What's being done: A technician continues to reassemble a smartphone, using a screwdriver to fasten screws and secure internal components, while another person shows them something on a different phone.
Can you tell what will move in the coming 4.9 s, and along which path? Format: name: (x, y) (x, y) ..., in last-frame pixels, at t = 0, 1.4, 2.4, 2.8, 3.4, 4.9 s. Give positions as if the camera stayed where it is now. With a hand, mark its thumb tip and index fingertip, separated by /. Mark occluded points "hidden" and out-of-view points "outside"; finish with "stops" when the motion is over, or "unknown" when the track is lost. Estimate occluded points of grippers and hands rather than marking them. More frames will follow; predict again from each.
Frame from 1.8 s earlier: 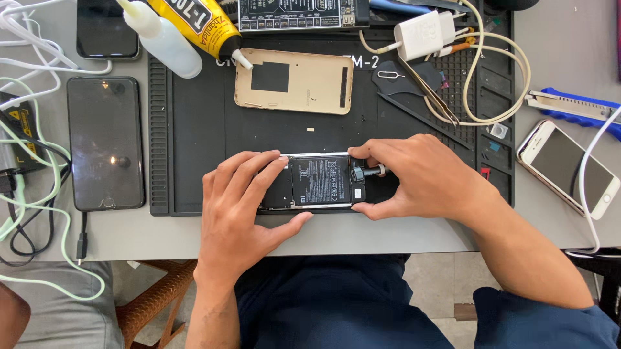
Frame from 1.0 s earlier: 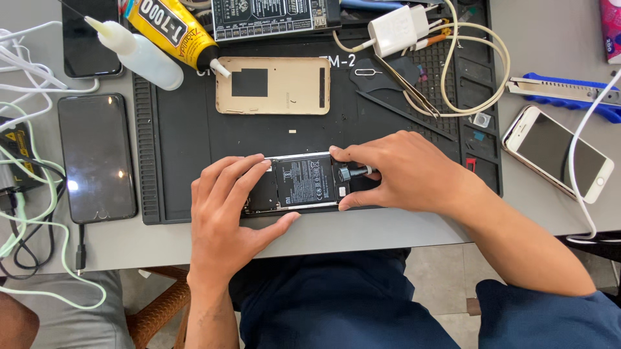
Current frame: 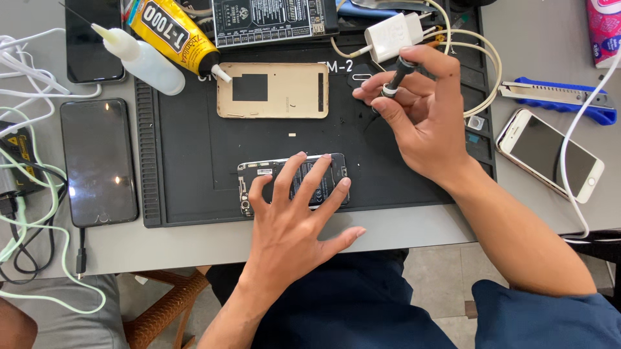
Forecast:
black precision screwdriver with white ring: (391, 88) (364, 104) (368, 103) (362, 104) (360, 106) (341, 158)
right hand: (378, 99)/(404, 62) (348, 126)/(385, 83) (355, 112)/(385, 56) (348, 119)/(377, 65) (348, 122)/(375, 66) (337, 170)/(339, 151)

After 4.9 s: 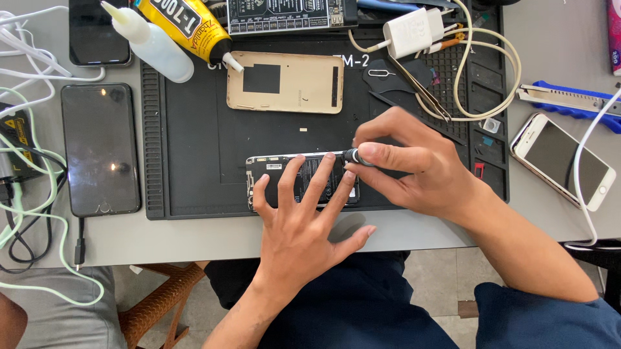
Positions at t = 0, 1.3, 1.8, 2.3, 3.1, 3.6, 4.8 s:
black precision screwdriver with white ring: (357, 155) (356, 149) (354, 150) (357, 146) (359, 143) (356, 146) (402, 85)
right hand: (352, 168)/(362, 149) (351, 163)/(362, 137) (350, 165)/(356, 137) (352, 161)/(364, 131) (357, 159)/(363, 129) (351, 161)/(360, 131) (381, 104)/(438, 61)

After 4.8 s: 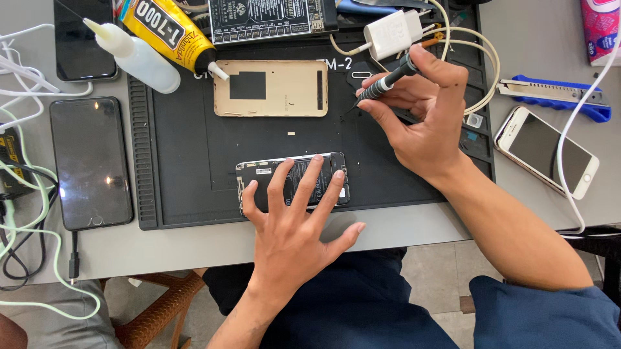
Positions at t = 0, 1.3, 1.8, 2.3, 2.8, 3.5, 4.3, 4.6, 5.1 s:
black precision screwdriver with white ring: (380, 86) (372, 141) (367, 146) (394, 136) (385, 139) (385, 138) (359, 139) (349, 149) (358, 140)
left hand: (364, 220)/(340, 177) (323, 166)/(311, 164) (314, 159)/(311, 170) (265, 146)/(265, 147) (278, 139)/(284, 141) (334, 180)/(322, 169) (339, 193)/(323, 176) stops
right hand: (363, 105)/(411, 62) (351, 160)/(425, 124) (347, 166)/(419, 130) (379, 148)/(432, 126) (371, 150)/(417, 126) (370, 150)/(415, 125) (353, 154)/(373, 124) (343, 162)/(351, 139) (355, 157)/(366, 123)

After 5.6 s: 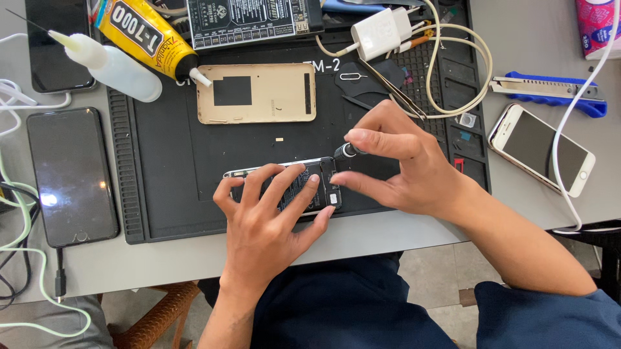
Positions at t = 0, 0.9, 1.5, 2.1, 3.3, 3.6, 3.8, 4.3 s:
black precision screwdriver with white ring: (346, 150) (347, 149) (344, 155) (344, 157) (333, 102) (369, 126) stops
left hand: (331, 200)/(316, 183) (331, 198)/(316, 184) (328, 198)/(315, 184) (330, 198)/(315, 186) (271, 219)/(271, 219) (329, 212)/(320, 200) stops
right hand: (338, 183)/(352, 136) (339, 170)/(350, 137) (343, 168)/(345, 138) (336, 171)/(351, 142) (320, 129)/(355, 57) (358, 147)/(390, 88) stops

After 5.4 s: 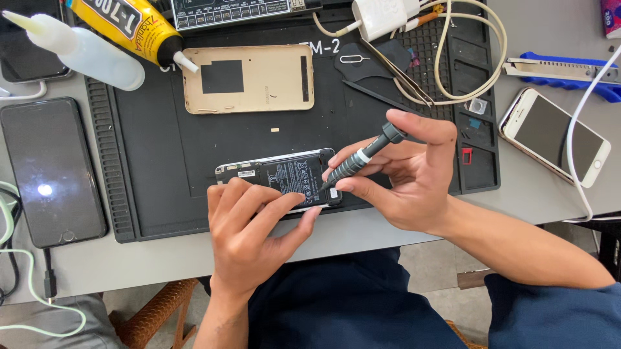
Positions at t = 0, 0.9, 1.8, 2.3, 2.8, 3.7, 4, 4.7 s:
black precision screwdriver with white ring: (354, 163) (315, 134) (478, 47) (385, 124) (366, 144) (359, 148) stops
left hand: (317, 200)/(300, 201) (119, 227)/(140, 234) (284, 122)/(279, 135) (296, 135)/(300, 145) (305, 136)/(305, 145) (306, 139)/(299, 150) stops
right hand: (345, 190)/(394, 124) (307, 158)/(320, 105) (448, 63)/(577, 25) (357, 148)/(448, 110) (402, 136)/(345, 134) (342, 166)/(397, 139) (341, 166)/(386, 141) (341, 165)/(386, 138)

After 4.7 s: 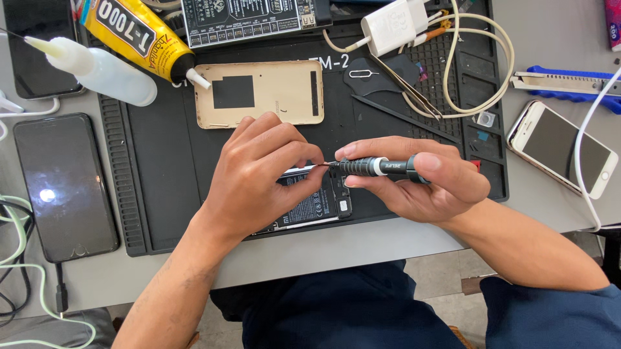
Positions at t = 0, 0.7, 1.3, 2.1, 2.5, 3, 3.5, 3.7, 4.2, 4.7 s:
black precision screwdriver with white ring: (372, 167) (409, 146) (389, 169) (374, 185) (366, 186) (364, 185) (361, 186) (361, 185) (361, 184) (363, 191)
left hand: (322, 156)/(314, 165) (339, 201)/(329, 171) (338, 207)/(328, 185) stops
right hand: (355, 179)/(403, 156) (387, 168)/(460, 129) (373, 191)/(423, 149) (365, 203)/(392, 186) (362, 196)/(378, 191) (356, 208)/(372, 188) (352, 209)/(367, 195) (353, 197)/(367, 187) (352, 204)/(368, 185) (369, 198)/(351, 186)

